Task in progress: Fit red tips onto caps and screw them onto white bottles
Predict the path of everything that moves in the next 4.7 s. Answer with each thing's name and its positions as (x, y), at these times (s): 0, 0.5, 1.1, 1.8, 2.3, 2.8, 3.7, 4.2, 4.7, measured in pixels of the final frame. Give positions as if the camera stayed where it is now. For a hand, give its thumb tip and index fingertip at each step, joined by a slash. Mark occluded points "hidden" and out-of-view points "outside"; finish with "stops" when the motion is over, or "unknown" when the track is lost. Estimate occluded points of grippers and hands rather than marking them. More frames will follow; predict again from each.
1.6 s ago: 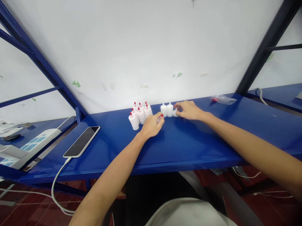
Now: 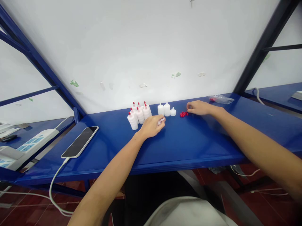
white nozzle cap: hidden hidden (176, 104) (161, 122) (161, 123) hidden hidden hidden hidden
white nozzle cap: hidden hidden hidden hidden hidden hidden (174, 102) (172, 110) (161, 124)
left hand: (163, 122)/(165, 123) (165, 121)/(166, 118) (158, 115)/(159, 125) (165, 124)/(163, 126) (168, 120)/(161, 127) (166, 120)/(160, 128) (160, 117)/(161, 125) (168, 121)/(165, 123) (166, 129)/(162, 129)
right hand: (188, 111)/(188, 111) (178, 107)/(177, 109) (179, 100)/(180, 104) (163, 122)/(166, 125) (184, 106)/(188, 110) (185, 107)/(190, 112) (177, 101)/(179, 105) (169, 109)/(171, 112) (162, 122)/(167, 125)

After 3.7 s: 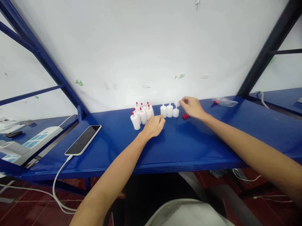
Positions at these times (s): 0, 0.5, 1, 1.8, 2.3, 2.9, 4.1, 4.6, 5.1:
white bottle with red tip: (136, 122) (136, 122) (136, 122) (136, 122) (136, 122) (140, 111) (158, 128) (165, 121) (163, 123)
white nozzle cap: (177, 104) (175, 111) (163, 124) (165, 124) (167, 123) hidden hidden hidden hidden
left hand: (163, 118)/(164, 125) (171, 122)/(168, 124) (169, 130)/(164, 130) (167, 122)/(168, 124) (175, 126)/(169, 124) (145, 107)/(144, 107) (165, 121)/(163, 127) (172, 123)/(170, 126) (169, 123)/(170, 123)
right hand: (180, 102)/(182, 106) (173, 110)/(174, 113) (165, 123)/(170, 126) (190, 107)/(197, 111) (186, 105)/(191, 111) (183, 99)/(185, 105) (178, 103)/(178, 105) (169, 116)/(175, 121) (167, 121)/(172, 125)

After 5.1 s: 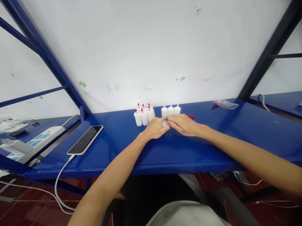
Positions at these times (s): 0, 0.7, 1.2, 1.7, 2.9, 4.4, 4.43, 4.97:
left hand: (170, 124)/(171, 124) (170, 122)/(168, 119) (170, 125)/(167, 124) (169, 122)/(165, 121) (171, 125)/(170, 127) (170, 125)/(169, 125) (170, 126)/(169, 124) (161, 118)/(162, 126)
right hand: (168, 122)/(173, 127) (191, 112)/(194, 115) (190, 106)/(194, 113) (171, 117)/(173, 121) (169, 119)/(176, 126) (167, 120)/(171, 123) (167, 120)/(170, 124) (170, 115)/(169, 115)

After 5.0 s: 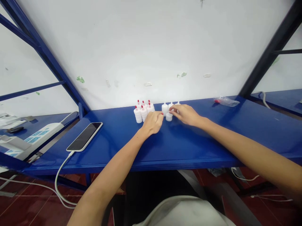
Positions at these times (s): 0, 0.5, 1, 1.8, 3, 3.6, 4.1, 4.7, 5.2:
left hand: (161, 115)/(162, 123) (169, 121)/(167, 123) (170, 120)/(167, 123) (163, 118)/(164, 119) (165, 119)/(167, 120) (168, 123)/(171, 122) (165, 122)/(165, 123) (168, 123)/(168, 120) (171, 120)/(168, 107)
right hand: (170, 112)/(169, 112) (167, 119)/(172, 121) (171, 113)/(177, 120) (194, 118)/(192, 117) (171, 110)/(171, 110) (170, 114)/(175, 120) (193, 114)/(198, 116) (179, 112)/(183, 114) (170, 110)/(171, 112)

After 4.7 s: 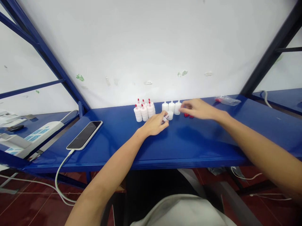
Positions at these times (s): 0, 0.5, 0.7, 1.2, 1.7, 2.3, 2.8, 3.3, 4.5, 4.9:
white bottle with red tip: (138, 114) (138, 114) (138, 114) (138, 114) (138, 114) (138, 114) (138, 114) (138, 114) (136, 116) (146, 118)
left hand: (168, 122)/(168, 119) (171, 119)/(169, 106) (162, 112)/(163, 108) (172, 118)/(170, 114) (171, 117)/(173, 114) (167, 103)/(168, 102) (172, 105)/(169, 106) (130, 100)/(129, 106) (136, 109)/(137, 111) (151, 118)/(151, 119)
right hand: (180, 111)/(183, 113) (170, 109)/(171, 111) (174, 102)/(174, 103) (171, 109)/(171, 110) (173, 107)/(179, 114) (198, 114)/(196, 114) (195, 117)/(199, 117) (177, 121)/(174, 122) (171, 123)/(170, 124) (169, 119)/(174, 123)

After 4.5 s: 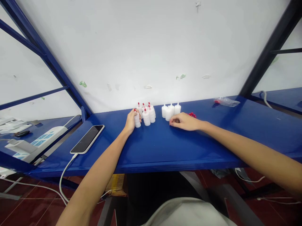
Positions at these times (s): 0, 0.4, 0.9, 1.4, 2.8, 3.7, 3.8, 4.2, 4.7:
white bottle with red tip: (137, 119) (147, 121) (166, 120) (165, 122) stops
left hand: (137, 113)/(138, 115) (151, 122)/(151, 122) (173, 119)/(172, 121) (171, 122)/(170, 123) (171, 120)/(165, 127) (168, 126)/(172, 124) (168, 124)/(171, 123) (168, 124)/(168, 126) (169, 124)/(168, 127)
right hand: (171, 125)/(170, 127) (169, 121)/(174, 126) (169, 116)/(177, 120) (182, 104)/(188, 108) (178, 114)/(182, 118) (173, 115)/(177, 123) (177, 113)/(182, 120) (189, 121)/(193, 122) (187, 118)/(192, 119)

